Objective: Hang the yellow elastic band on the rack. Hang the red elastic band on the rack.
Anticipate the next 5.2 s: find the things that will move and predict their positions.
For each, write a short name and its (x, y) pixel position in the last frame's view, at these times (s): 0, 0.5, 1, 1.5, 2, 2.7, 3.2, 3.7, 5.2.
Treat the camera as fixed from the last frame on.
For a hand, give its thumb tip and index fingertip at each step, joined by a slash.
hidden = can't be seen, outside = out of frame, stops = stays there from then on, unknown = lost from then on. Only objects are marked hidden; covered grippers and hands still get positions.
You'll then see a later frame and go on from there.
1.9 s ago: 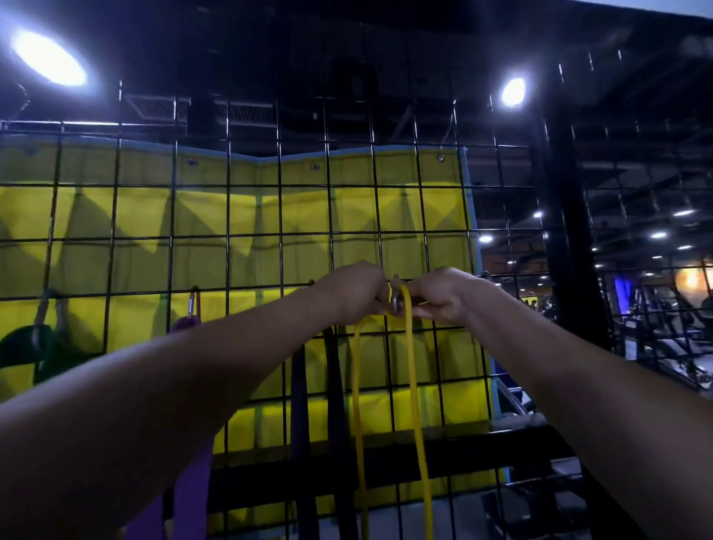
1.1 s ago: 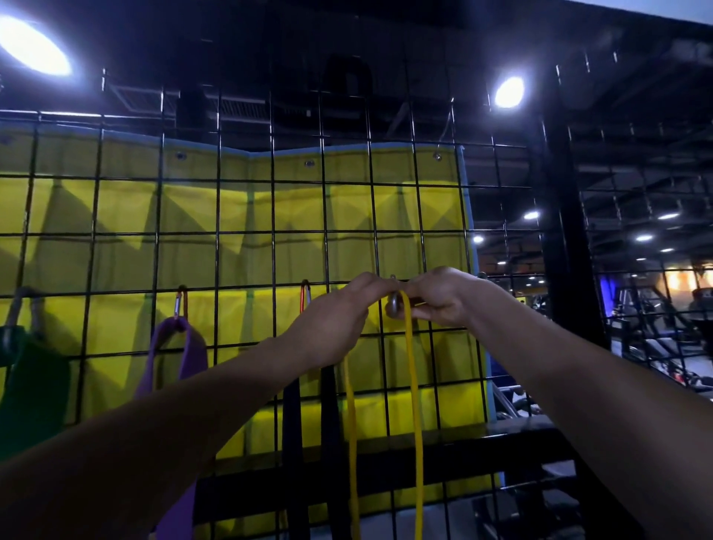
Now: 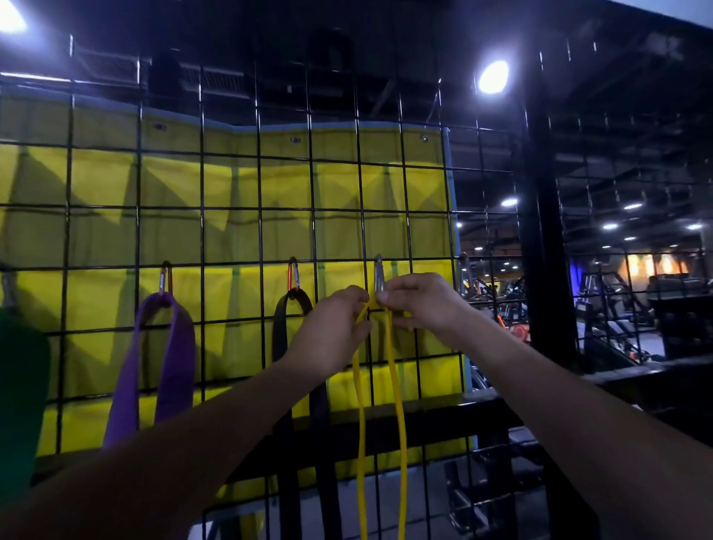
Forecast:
yellow elastic band: (399, 412) (409, 414) (435, 490) outside outside outside hidden hidden hidden
left hand: (371, 316)/(373, 290) (381, 320)/(387, 291) (384, 376)/(381, 349) outside outside outside outside unknown
right hand: (376, 294)/(377, 297) (388, 289)/(394, 290) (427, 364)/(423, 344) outside outside outside outside unknown

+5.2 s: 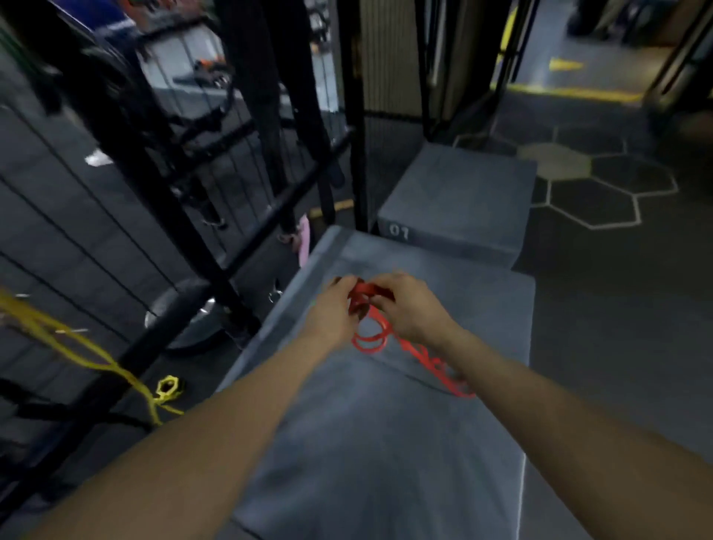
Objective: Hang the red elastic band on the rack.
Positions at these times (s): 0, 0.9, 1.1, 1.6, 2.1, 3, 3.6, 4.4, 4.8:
red elastic band: (384, 328) outside outside outside outside outside outside outside outside
left hand: (362, 307)/(361, 290) outside outside unknown
right hand: (371, 298)/(362, 297) outside outside outside outside unknown

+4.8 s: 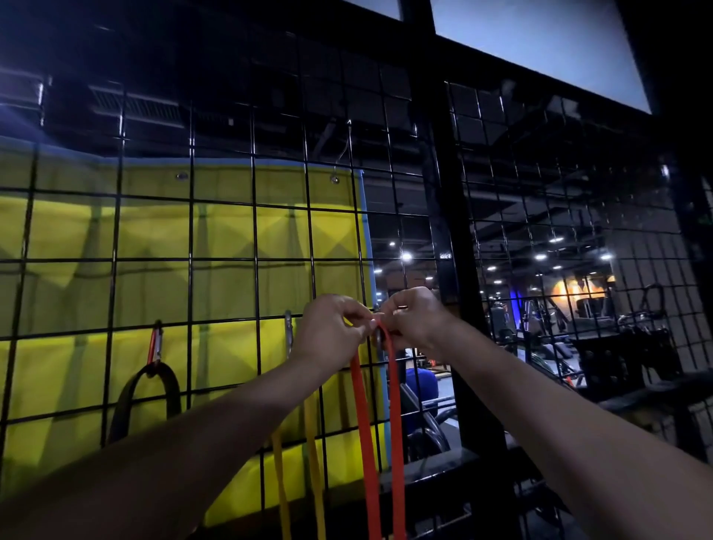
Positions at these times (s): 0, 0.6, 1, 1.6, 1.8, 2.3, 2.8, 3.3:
red elastic band: (365, 429) (360, 451) (382, 489) (397, 506) (400, 517) outside outside outside
left hand: (376, 320)/(378, 319) (373, 347)/(380, 347) (388, 362)/(390, 346) (403, 374)/(397, 341) (401, 397)/(393, 349) (410, 476)/(410, 480) outside outside
right hand: (376, 318)/(377, 317) (374, 321)/(380, 320) (383, 347)/(384, 335) (399, 342)/(400, 345) (399, 368)/(399, 352) (442, 479)/(429, 455) outside outside

